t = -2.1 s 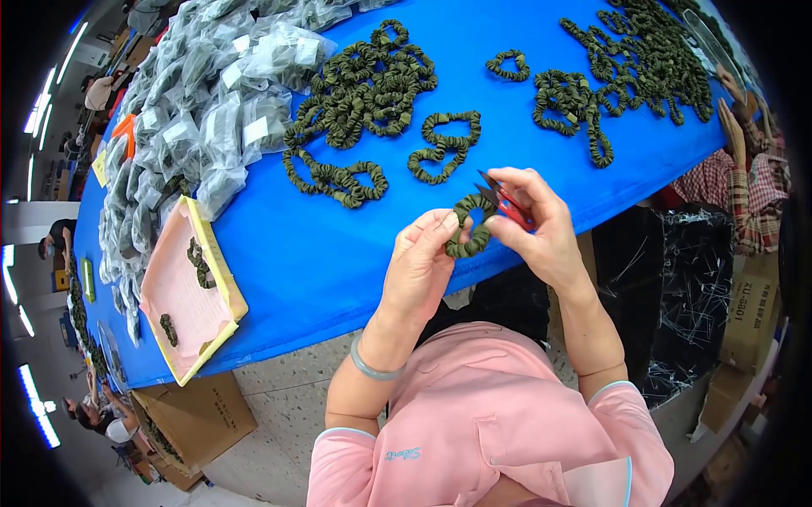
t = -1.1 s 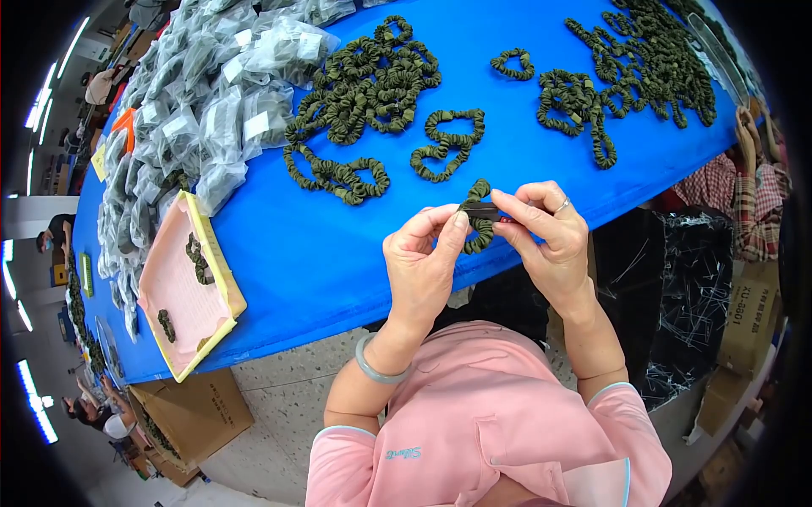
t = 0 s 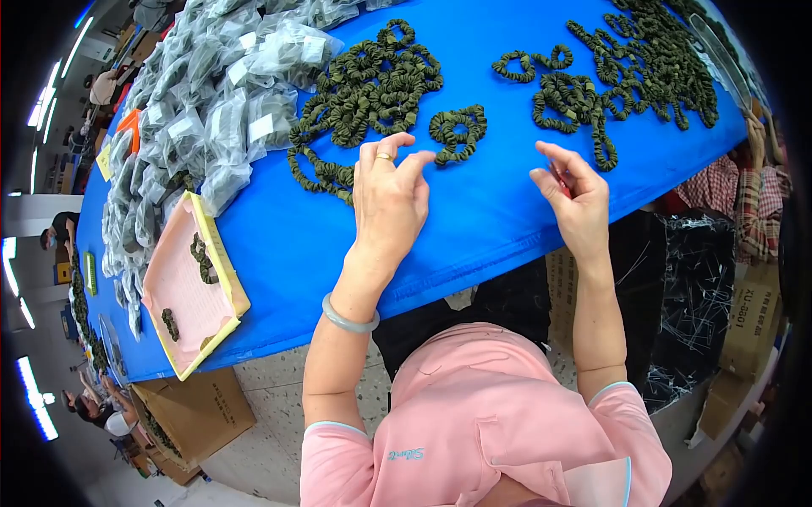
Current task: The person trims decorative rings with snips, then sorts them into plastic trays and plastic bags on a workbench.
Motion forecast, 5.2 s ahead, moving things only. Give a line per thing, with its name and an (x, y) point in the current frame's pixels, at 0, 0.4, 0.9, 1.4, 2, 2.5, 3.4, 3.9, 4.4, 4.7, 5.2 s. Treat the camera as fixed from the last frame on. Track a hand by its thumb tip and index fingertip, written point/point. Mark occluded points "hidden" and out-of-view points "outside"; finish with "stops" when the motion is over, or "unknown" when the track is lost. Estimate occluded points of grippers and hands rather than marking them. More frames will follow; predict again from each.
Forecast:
red-handled thread snips: (560, 180) (537, 187) (500, 200) (498, 201) (538, 183) (516, 206) (496, 207) (556, 131) (548, 155) (530, 173) (525, 184)
olive green scrunchie ring: (453, 139) (473, 160) (483, 194) (481, 196) (481, 175) (455, 171) (474, 180) (527, 144) (552, 54) stops
olive green scrunchie ring: (462, 122) (462, 122) (462, 122) (462, 122) (462, 122) (462, 122) (462, 122) (462, 122) (487, 156) (481, 191) (480, 213)
left hand: (425, 170)/(435, 153) (463, 182)/(458, 162) (467, 215)/(464, 195) (471, 215)/(469, 194) (486, 231)/(484, 212) (462, 220)/(457, 205) (455, 217)/(459, 202) (482, 194)/(483, 164) (463, 170)/(469, 163) (450, 202)/(467, 193) (451, 200)/(475, 186)
right hand: (535, 172)/(539, 145) (517, 197)/(520, 164) (503, 214)/(499, 186) (501, 213)/(497, 182) (495, 195)/(494, 197) (497, 223)/(500, 189) (501, 222)/(499, 194) (538, 141)/(535, 134) (526, 161)/(523, 137) (508, 184)/(496, 177) (500, 196)/(493, 213)

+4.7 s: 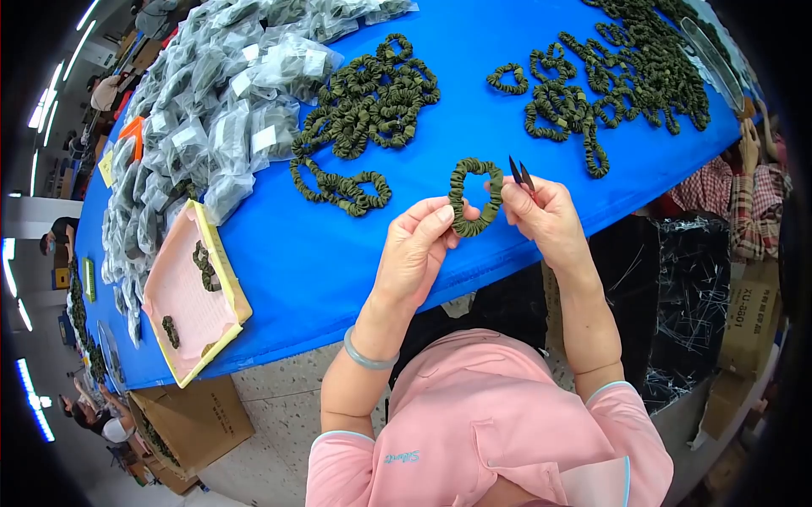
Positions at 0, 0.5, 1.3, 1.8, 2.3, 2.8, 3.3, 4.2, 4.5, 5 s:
red-handled thread snips: (523, 181) (518, 192) (506, 219) (488, 230) (505, 217) (512, 192) (574, 150) (498, 210) (488, 197) (474, 221)
olive green scrunchie ring: (476, 198) (475, 217) (474, 260) (463, 232) (463, 232) (450, 214) (505, 81) stops
olive green scrunchie ring: (369, 191) (369, 191) (369, 191) (369, 191) (369, 191) (369, 191) (369, 186) (453, 247) (448, 228) (445, 228)
olive green scrunchie ring: (343, 194) (343, 194) (343, 194) (343, 194) (343, 194) (343, 194) (341, 183) (443, 263) (437, 250) (440, 250)
left hand: (447, 210)/(463, 201) (449, 208)/(471, 195) (465, 253)/(473, 237) (447, 235)/(452, 216) (460, 239)/(457, 218) (472, 244)/(472, 232) (369, 212)/(367, 188) (439, 246)/(445, 223) (436, 232)/(434, 219) (435, 231)/(431, 220)
right hand: (502, 192)/(491, 186) (495, 203)/(488, 220) (486, 238)/(480, 230) (486, 242)/(481, 211) (489, 235)/(488, 210) (485, 210)/(481, 216) (542, 155)/(531, 146) (469, 236)/(467, 222) (472, 222)/(471, 201) (476, 234)/(472, 208)

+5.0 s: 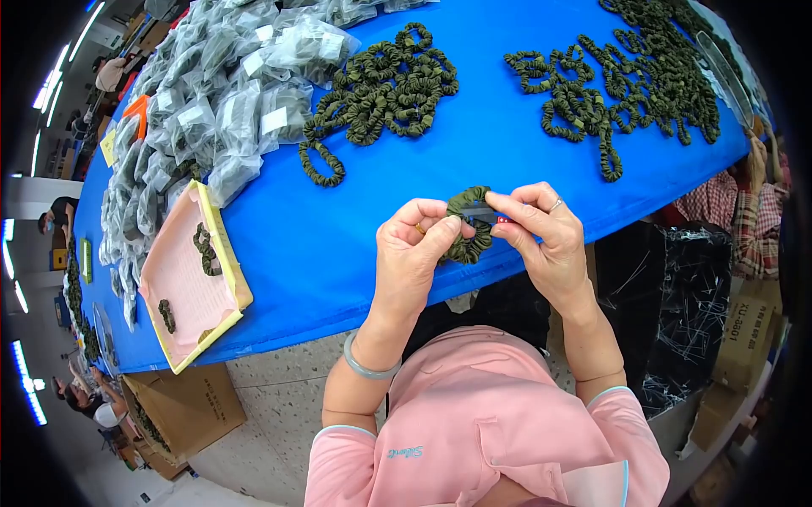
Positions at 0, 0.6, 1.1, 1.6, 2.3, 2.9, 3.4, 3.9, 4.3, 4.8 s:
red-handled thread snips: (494, 215) (534, 188) (511, 214) (503, 214) (603, 132) (525, 204) (508, 218) (495, 231) (515, 236) (507, 223)
olive green scrunchie ring: (471, 221) (482, 208) (463, 196) (465, 200) (523, 61) stops
olive green scrunchie ring: (459, 243) (464, 237) (440, 230) (443, 233) (447, 239) (453, 220) (460, 234) (452, 241) (477, 252) (486, 251)
left hand: (455, 223)/(451, 212) (485, 240)/(484, 228) (472, 234)/(461, 220) (467, 232)/(459, 222) (442, 241)/(430, 217) (467, 241)/(462, 227) (474, 254)/(473, 243) (465, 247)/(463, 241) (475, 248)/(471, 237) (471, 255)/(476, 239)
right hand: (495, 229)/(493, 202) (494, 201)/(492, 206) (503, 219)/(508, 193) (502, 233)/(505, 201) (569, 128)/(556, 125) (505, 209)/(503, 191) (486, 242)/(486, 204) (494, 247)/(493, 216) (488, 259)/(485, 242) (482, 241)/(483, 236)

